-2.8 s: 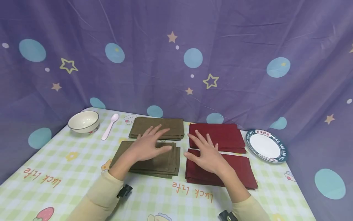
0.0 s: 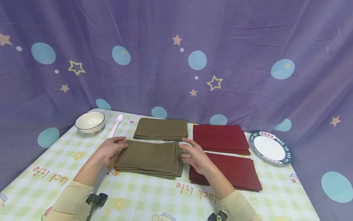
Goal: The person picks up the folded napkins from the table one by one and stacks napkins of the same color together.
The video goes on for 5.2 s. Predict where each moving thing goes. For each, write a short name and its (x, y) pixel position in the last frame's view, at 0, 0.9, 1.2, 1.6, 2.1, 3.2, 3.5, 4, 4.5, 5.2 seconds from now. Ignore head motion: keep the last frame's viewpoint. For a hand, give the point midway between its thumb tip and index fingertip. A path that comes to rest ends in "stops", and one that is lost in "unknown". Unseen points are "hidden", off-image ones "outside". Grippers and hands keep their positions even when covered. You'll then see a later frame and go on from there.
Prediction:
folded olive green napkin: (150, 158) (152, 159) (152, 160) (152, 158) (153, 154) (159, 145) (160, 142) (161, 136) (161, 132) (161, 130)
left hand: (123, 142) (128, 144) (129, 143) (127, 141) (126, 138) (132, 130) (133, 129) (134, 125) (135, 121) (136, 119)
right hand: (177, 142) (174, 149) (174, 150) (175, 148) (178, 146) (183, 138) (183, 135) (182, 130) (181, 126) (180, 124)

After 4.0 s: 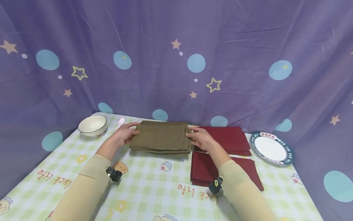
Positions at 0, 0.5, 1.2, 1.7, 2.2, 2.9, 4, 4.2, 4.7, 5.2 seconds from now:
folded olive green napkin: (162, 138) (162, 134) (162, 132) stops
left hand: (136, 127) (137, 123) (138, 122) (138, 120) (137, 122) (136, 117) (158, 130) (160, 133) (168, 141) (174, 146)
right hand: (183, 131) (182, 128) (181, 126) (182, 124) (185, 125) (200, 122) (219, 135) (224, 138) (236, 143) (249, 148)

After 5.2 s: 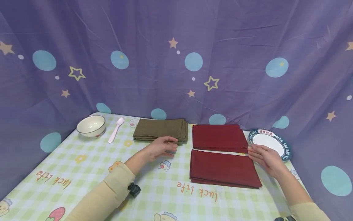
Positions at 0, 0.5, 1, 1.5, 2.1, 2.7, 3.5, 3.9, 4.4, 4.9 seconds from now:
folded dark red napkin: (224, 168) (224, 168) (224, 168) (224, 168) (224, 169) (224, 170) (222, 166) (222, 162) (221, 158) (221, 155)
left hand: (172, 145) (176, 147) (183, 149) (187, 152) (191, 151) (198, 155) (193, 149) (192, 145) (190, 140) (191, 139)
right hand: (247, 146) (250, 151) (248, 154) (247, 154) (245, 156) (244, 158) (243, 156) (243, 153) (242, 150) (241, 147)

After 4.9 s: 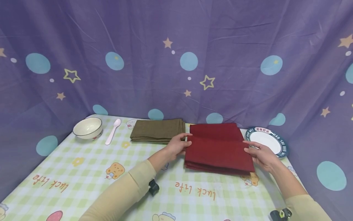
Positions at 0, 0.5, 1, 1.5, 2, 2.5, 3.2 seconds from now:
folded dark red napkin: (218, 154) (219, 150) (219, 147) (219, 143) (218, 140) (218, 137) (217, 136)
left hand: (188, 138) (188, 135) (189, 132) (190, 128) (189, 126) (189, 125) (186, 124)
right hand: (238, 145) (238, 141) (238, 138) (238, 135) (237, 132) (236, 130) (237, 128)

